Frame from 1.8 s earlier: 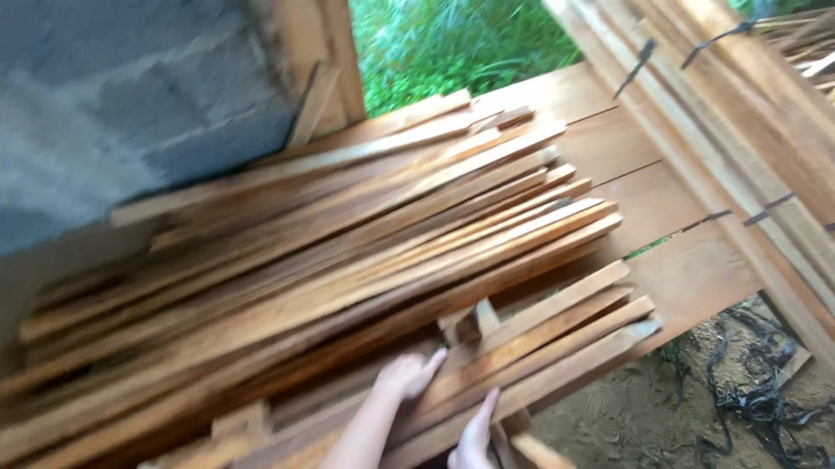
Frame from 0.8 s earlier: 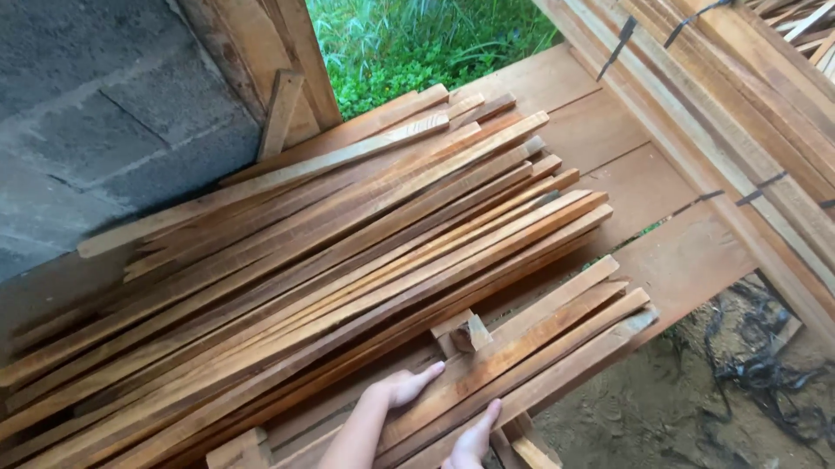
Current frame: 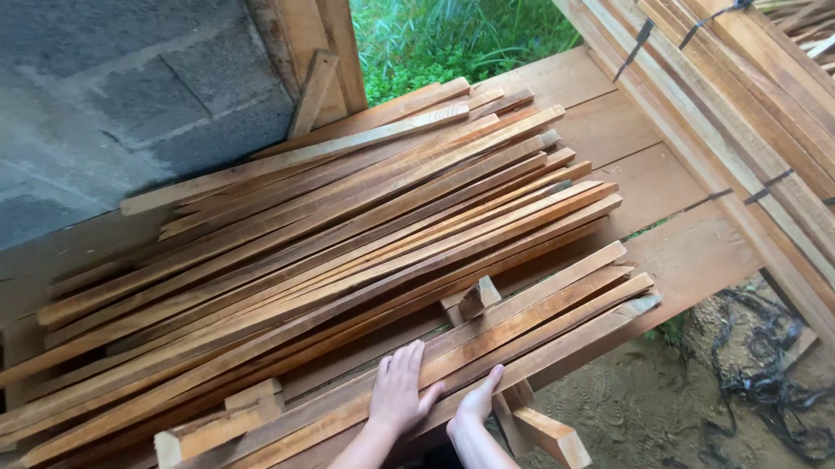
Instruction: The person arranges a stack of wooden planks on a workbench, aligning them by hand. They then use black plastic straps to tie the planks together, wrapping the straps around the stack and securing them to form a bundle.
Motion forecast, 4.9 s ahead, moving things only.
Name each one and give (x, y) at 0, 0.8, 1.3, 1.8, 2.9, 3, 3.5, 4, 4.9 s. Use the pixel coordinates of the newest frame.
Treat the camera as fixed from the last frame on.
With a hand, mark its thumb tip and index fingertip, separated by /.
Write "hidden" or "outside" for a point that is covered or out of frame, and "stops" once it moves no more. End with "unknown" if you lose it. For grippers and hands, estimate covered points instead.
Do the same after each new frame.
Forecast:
bundle of wooden planks: (352, 417) (319, 446) (337, 430) (343, 432) (333, 429) (333, 430) (311, 444) (306, 454) outside
left hand: (443, 384)/(418, 343) (398, 436)/(385, 389) (399, 428)/(403, 388) (403, 428)/(403, 387) (399, 429)/(377, 396) (360, 456)/(342, 415) outside outside outside
right hand: (505, 371)/(476, 375) (395, 398)/(417, 352) (370, 360)/(411, 363) (366, 364)/(394, 363) (355, 362)/(361, 356) (335, 380)/(340, 375) outside/(206, 464) outside outside

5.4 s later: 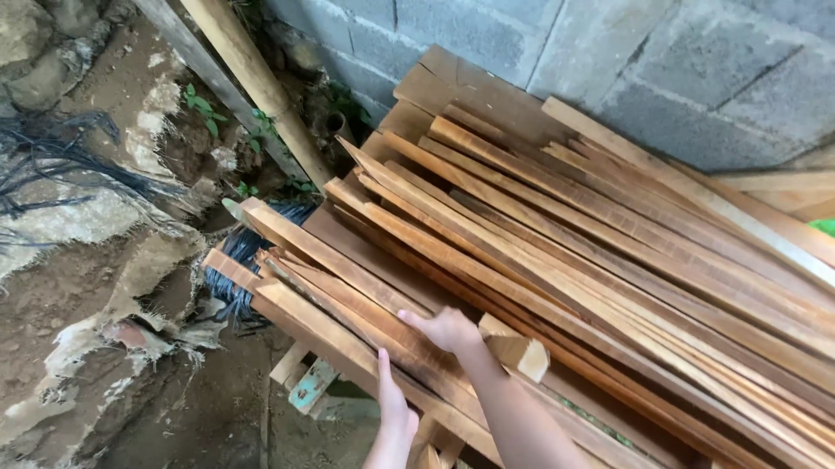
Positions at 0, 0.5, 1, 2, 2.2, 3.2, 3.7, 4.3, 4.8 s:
bundle of wooden planks: (502, 423) outside outside outside outside outside outside outside outside
left hand: (379, 354)/(400, 347) (387, 376)/(371, 359) outside/(573, 429) (518, 467)/(579, 431) (520, 467)/(581, 431) (519, 459)/(587, 438) (522, 461)/(590, 439) outside/(590, 441) outside/(585, 439)
right hand: (401, 318)/(440, 330) (497, 445)/(522, 399) outside outside outside outside outside/(673, 464) (626, 439)/(626, 449) (619, 433)/(611, 441)

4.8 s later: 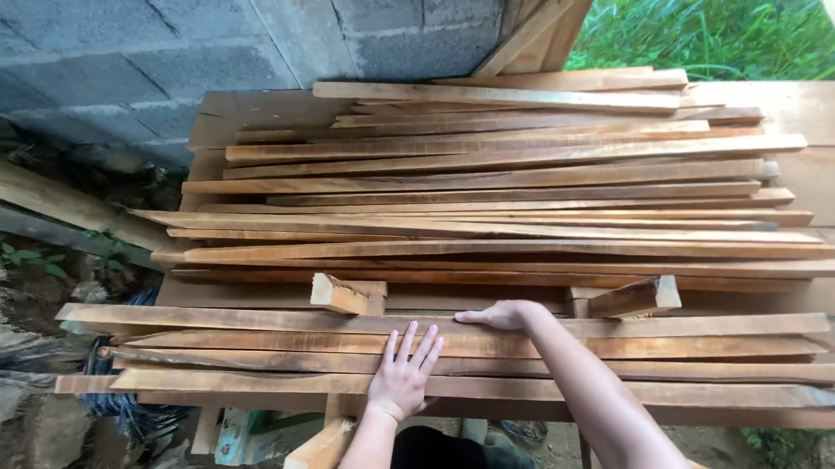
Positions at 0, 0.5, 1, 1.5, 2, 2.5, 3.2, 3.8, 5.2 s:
bundle of wooden planks: (444, 357) (443, 356) (398, 388) (370, 356) stops
left hand: (432, 392)/(439, 337) (424, 382)/(446, 334) (401, 441)/(415, 441) (278, 363)/(304, 376) (272, 368)/(306, 370) (277, 367)/(310, 372) (148, 421)/(148, 408) (162, 437)/(163, 408) (176, 392)/(161, 398)
right hand: (457, 316)/(479, 324) (480, 303)/(489, 301) (330, 374)/(333, 368) (275, 330)/(319, 319) (278, 344)/(313, 336) (280, 343)/(312, 309) (192, 406)/(199, 401) (186, 400)/(208, 399) (280, 281)/(292, 271)

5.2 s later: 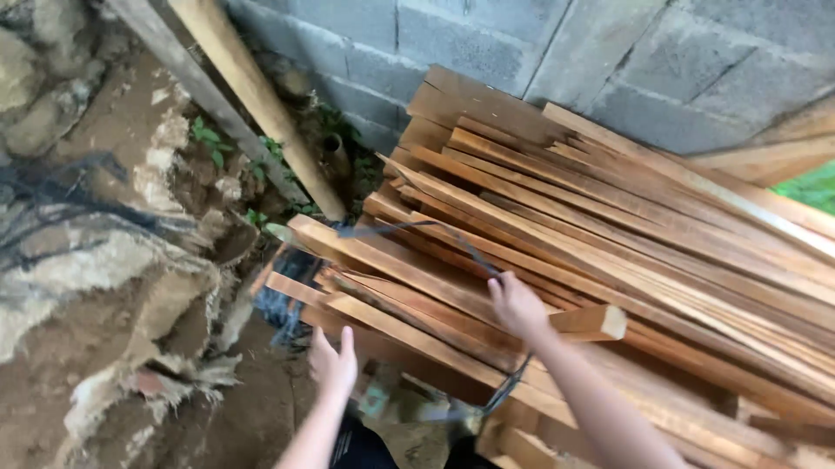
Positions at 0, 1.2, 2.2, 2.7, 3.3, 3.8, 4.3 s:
bundle of wooden planks: (574, 397) (535, 378) (520, 380) (532, 372) stops
black plastic strap: (488, 267) (542, 407) (535, 390) (539, 375) (517, 362) (474, 356) (468, 347)
left hand: (348, 332)/(319, 327) (439, 343)/(439, 344) (420, 363)/(437, 355) (436, 374)/(451, 369) (456, 384)/(456, 372) (460, 381)/(463, 369) (468, 373)/(466, 375)
right hand: (492, 285)/(502, 280) (483, 304)/(473, 310) (471, 299)/(489, 311) (477, 292)/(482, 292) (491, 301)/(472, 298) (483, 303)/(474, 300) (481, 302)/(476, 299)

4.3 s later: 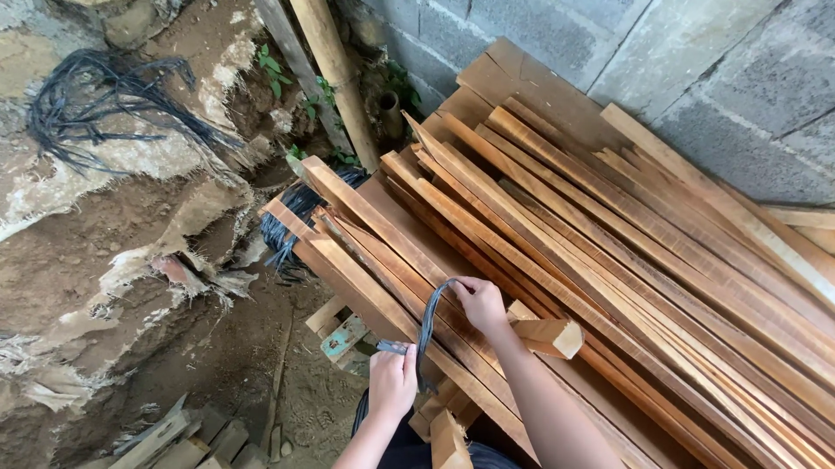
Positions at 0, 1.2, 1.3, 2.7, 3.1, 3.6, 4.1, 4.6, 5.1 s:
black plastic strap: (427, 326) (431, 287) (407, 281) (450, 291) (448, 296) (449, 282) (420, 267) (407, 270) (467, 283)
left hand: (414, 349)/(415, 352) (468, 308)/(457, 309) (470, 303)/(459, 304) (446, 302)/(439, 307) (449, 307)/(441, 310) (447, 291)/(445, 288) (473, 301)/(469, 303) (465, 275)/(463, 283) (455, 290)/(456, 301)
right hand: (455, 286)/(453, 282) (448, 297)/(444, 294) (448, 301)/(444, 299) (454, 287)/(452, 301) (455, 285)/(455, 298) (465, 284)/(460, 282) (457, 286)/(452, 279) (451, 292)/(450, 291) (467, 281)/(458, 288)

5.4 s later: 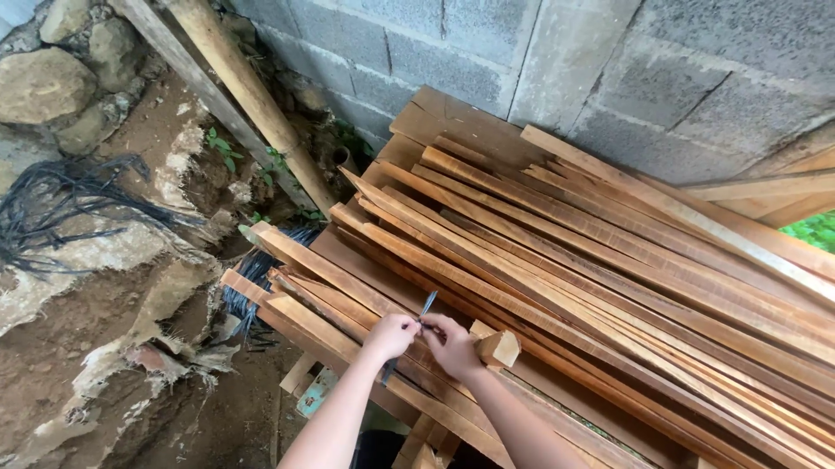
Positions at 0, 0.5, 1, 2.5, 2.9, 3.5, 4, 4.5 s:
black plastic strap: (419, 323) (417, 327) (426, 322) (417, 333) (420, 336) (421, 342) (421, 370) (422, 336)
left hand: (415, 329)/(418, 336) (418, 330)/(414, 329) (428, 325)/(416, 335) (407, 348)/(400, 372) (411, 351)/(406, 372) (417, 352)/(417, 376) (419, 322)/(427, 336) (413, 337)/(415, 347)
right hand: (423, 331)/(422, 318) (429, 336)/(425, 325) (433, 315)/(428, 315) (429, 313)/(426, 320) (436, 310)/(425, 314) (434, 313)/(432, 317) (437, 322)/(432, 328) (442, 324)/(441, 325)

